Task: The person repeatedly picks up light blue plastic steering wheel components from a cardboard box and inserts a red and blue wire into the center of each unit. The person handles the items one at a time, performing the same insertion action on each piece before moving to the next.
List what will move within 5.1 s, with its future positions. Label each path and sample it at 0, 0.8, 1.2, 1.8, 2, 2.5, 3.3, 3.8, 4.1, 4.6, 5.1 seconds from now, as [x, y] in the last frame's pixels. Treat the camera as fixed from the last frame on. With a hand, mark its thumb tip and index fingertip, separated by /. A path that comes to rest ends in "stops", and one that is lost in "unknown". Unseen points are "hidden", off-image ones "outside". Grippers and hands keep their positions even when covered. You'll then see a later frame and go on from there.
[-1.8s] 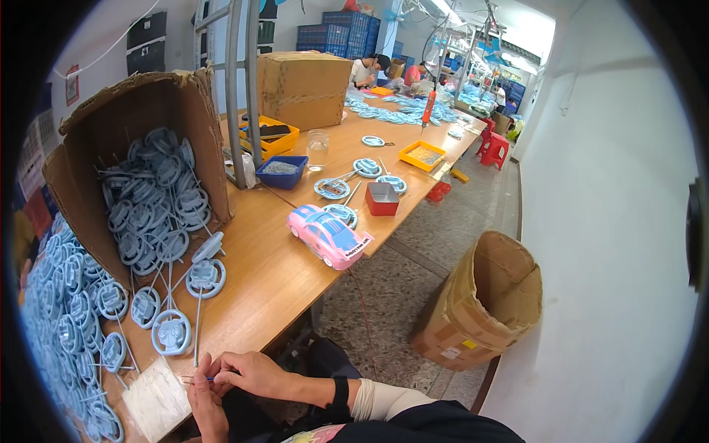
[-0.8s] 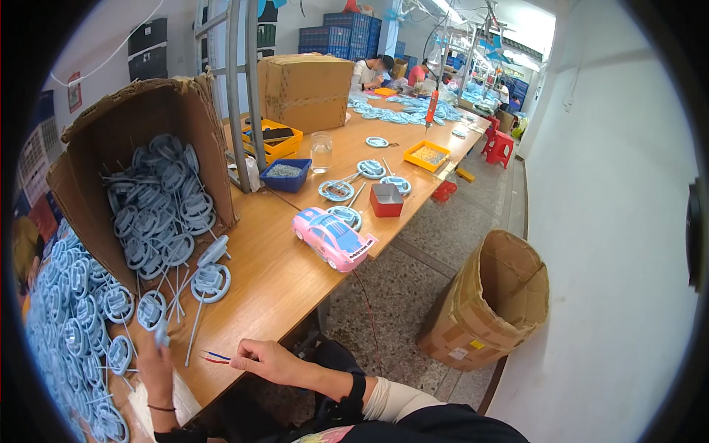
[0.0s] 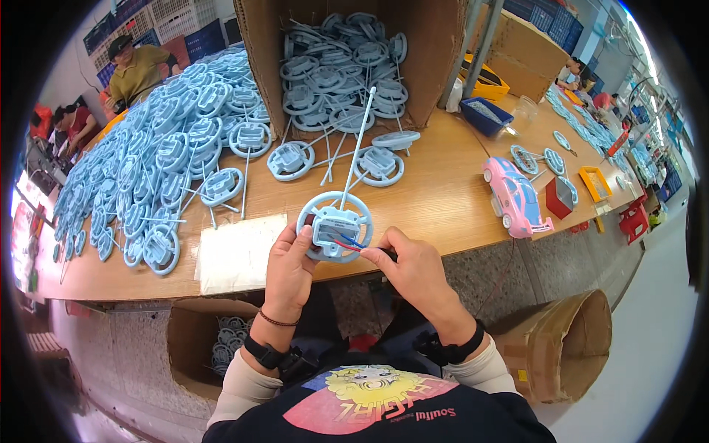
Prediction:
red and blue wire probe: [350, 245] [344, 257] [342, 259] [340, 259] [340, 258] [336, 264] [341, 264] [316, 265] [326, 269] [338, 282] [333, 285]
light blue steering wheel with antenna: [335, 227] [333, 238] [329, 240] [327, 241] [329, 241] [330, 246] [336, 244] [306, 248] [310, 254] [316, 254] [317, 262]
left hand: [305, 228]/[313, 216] [305, 241]/[312, 226] [297, 237]/[305, 226] [296, 240]/[303, 228] [296, 240]/[306, 230] [296, 243]/[322, 231] [300, 239]/[322, 229] [275, 249]/[287, 236] [278, 252]/[287, 239] [282, 259]/[289, 245] [285, 265]/[293, 250]
right hand: [365, 254]/[385, 252] [360, 267]/[376, 260] [359, 268]/[376, 260] [358, 267]/[376, 260] [357, 267]/[375, 260] [356, 272]/[372, 263] [358, 269]/[374, 266] [336, 271]/[350, 260] [348, 275]/[360, 266] [357, 290]/[370, 281] [354, 293]/[367, 286]

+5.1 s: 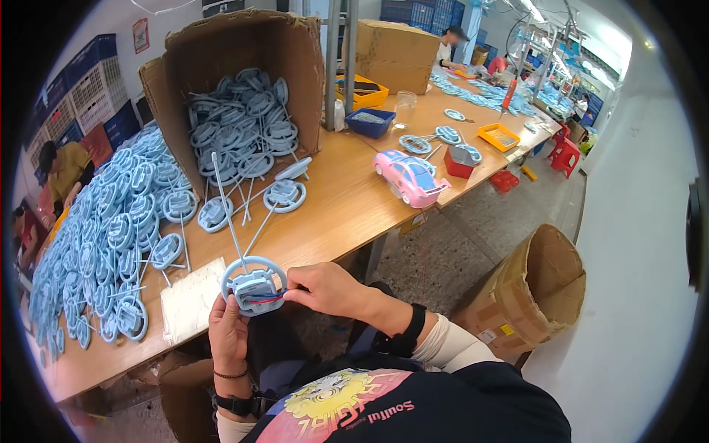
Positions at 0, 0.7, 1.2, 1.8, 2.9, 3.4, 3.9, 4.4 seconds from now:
red and blue wire probe: [269, 297] [284, 291] [294, 266] [282, 242] [286, 278] [276, 294] [300, 281] [338, 232]
light blue steering wheel with antenna: [254, 286] [193, 392] hidden hidden hidden hidden hidden hidden
light blue steering wheel with antenna: [216, 213] [216, 213] [219, 212] [272, 274] [271, 274] [248, 289] hidden hidden
light blue steering wheel with antenna: [292, 169] [292, 169] [292, 169] [292, 169] [292, 169] [292, 169] [292, 169] [298, 151]
left hand: [229, 296]/[233, 283] [173, 380]/[173, 368] [228, 231]/[209, 204] [250, 276]/[241, 264] [248, 275]/[265, 268] [221, 293]/[229, 284] [201, 277]/[196, 265] [281, 165]/[281, 161]
right hand: [287, 298]/[297, 290] [300, 290]/[305, 285] [309, 272]/[311, 268] [286, 259]/[285, 262] [305, 274]/[312, 265] [295, 290]/[300, 280] [318, 278]/[325, 273] [343, 247]/[345, 235]

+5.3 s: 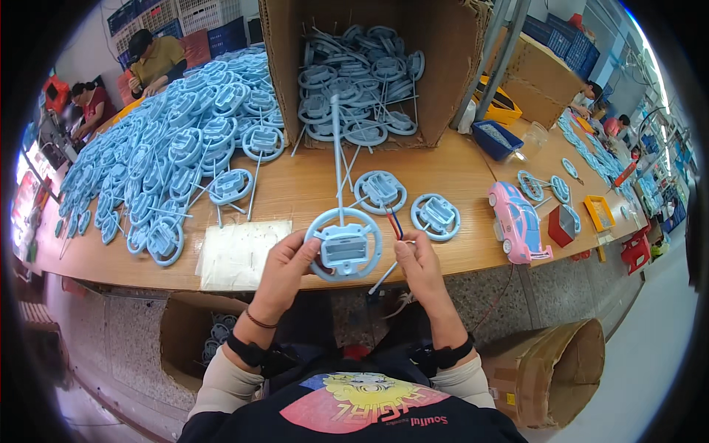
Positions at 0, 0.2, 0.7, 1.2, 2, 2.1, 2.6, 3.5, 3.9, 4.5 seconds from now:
red and blue wire probe: [395, 227] [362, 262] [361, 269] [358, 277] [444, 213] [445, 212] [438, 224] [363, 272] [361, 280] [357, 275]
light blue steering wheel with antenna: [343, 245] [330, 241] [343, 252] [345, 260] [167, 349] [166, 354] hidden hidden hidden hidden
light blue steering wheel with antenna: [435, 216] [435, 216] [435, 216] [435, 216] [435, 217] [434, 217] [417, 237] [351, 256] stops
left hand: [317, 242]/[327, 237] [306, 237]/[313, 232] [319, 243]/[325, 237] [315, 250]/[330, 250] [168, 343]/[169, 326] [166, 348]/[164, 331] [368, 324]/[367, 283] [324, 246]/[334, 240] [313, 252]/[334, 249] [314, 247]/[338, 246]
right hand: [396, 246]/[396, 247] [383, 269]/[391, 267] [381, 276]/[391, 274] [376, 284]/[387, 280] [435, 226]/[450, 212] [437, 223]/[453, 210] [429, 236]/[430, 256] [383, 280]/[393, 277] [380, 288]/[391, 276] [374, 285]/[387, 278]

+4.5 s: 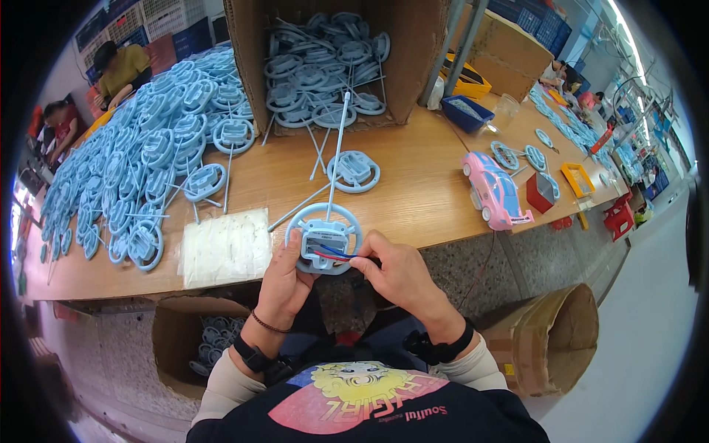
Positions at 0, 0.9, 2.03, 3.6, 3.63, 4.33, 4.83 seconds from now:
red and blue wire probe: [336, 255] [348, 193] [344, 243] [288, 291] [288, 290] [387, 199] [374, 214]
light blue steering wheel with antenna: [353, 171] [360, 185] [320, 227] [250, 280] [234, 291] hidden hidden
left hand: [290, 232]/[315, 228] [218, 317]/[226, 308] [296, 219]/[304, 219] [226, 285]/[244, 270] [210, 298]/[226, 282] [234, 200]/[240, 198] [318, 108]/[318, 108]
right hand: [355, 263]/[367, 255] [353, 199]/[366, 189] [365, 246]/[374, 241] [316, 285]/[321, 277] [316, 284]/[322, 276] [393, 215]/[394, 215] [386, 229]/[384, 226]

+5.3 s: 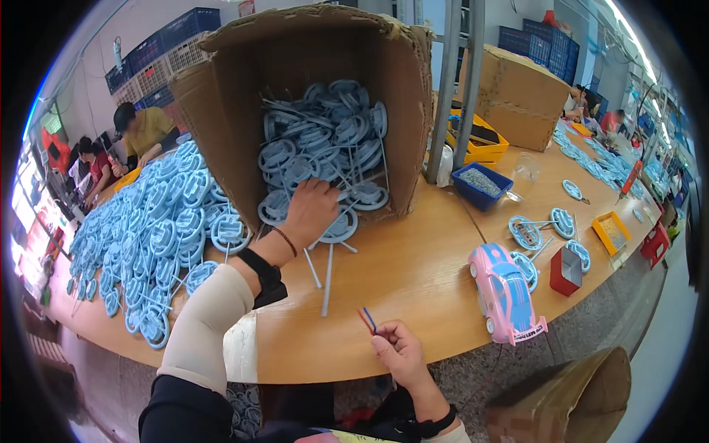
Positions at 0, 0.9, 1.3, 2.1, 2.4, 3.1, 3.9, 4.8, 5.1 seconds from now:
red and blue wire probe: [369, 322] [381, 319] [374, 337] [362, 364] [354, 367] [387, 345] [324, 369] [314, 378] [341, 354]
light blue steering wheel with antenna: [301, 177] [339, 350] [340, 349] [324, 369] [312, 356] [325, 359] [312, 349] [308, 357] [269, 331]
left hand: [331, 206]/[334, 197] [321, 327]/[345, 323] [320, 333]/[338, 323] [316, 383]/[309, 349] [286, 369]/[307, 335] [294, 371]/[305, 335] [285, 345]/[296, 331] [277, 346]/[307, 342] [246, 323]/[264, 318]
right hand: [375, 340]/[375, 333] [369, 341]/[363, 350] [360, 361]/[353, 361] [346, 383]/[353, 373] [328, 402]/[341, 372] [354, 372]/[362, 364] [345, 377]/[351, 373] [336, 387]/[342, 384] [354, 370]/[359, 366]

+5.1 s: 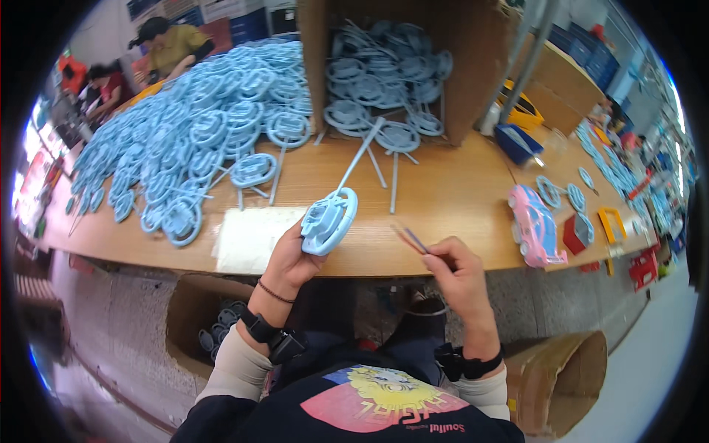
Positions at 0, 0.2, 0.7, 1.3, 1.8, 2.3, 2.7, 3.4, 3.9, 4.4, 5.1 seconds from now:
red and blue wire probe: [413, 241] [419, 230] [434, 226] [427, 228] [426, 227] [408, 233] [450, 238] [417, 254] [410, 258] [402, 261] [395, 262]
light blue steering wheel with antenna: [329, 221] [308, 217] [217, 319] hidden hidden hidden hidden hidden hidden hidden hidden
light blue steering wheel with antenna: hidden hidden hidden hidden [381, 140] [397, 236] [424, 249] [401, 237] [403, 242] [393, 243] [389, 246]
left hand: [305, 211]/[326, 206] [296, 214]/[311, 204] [215, 310]/[220, 301] [369, 153]/[372, 144] [383, 121]/[375, 121] [384, 223]/[391, 217] [396, 233]/[410, 227] [378, 222]/[383, 216] [375, 229]/[386, 228] [368, 230]/[389, 230] [364, 230]/[389, 233]
right hand: [425, 258]/[428, 255] [430, 247]/[432, 246] [439, 243]/[440, 242] [433, 244]/[434, 244] [433, 244]/[434, 244] [417, 251]/[418, 249] [450, 257]/[454, 250] [436, 265]/[444, 263] [431, 269]/[437, 268] [420, 273]/[427, 271] [414, 275]/[420, 274]

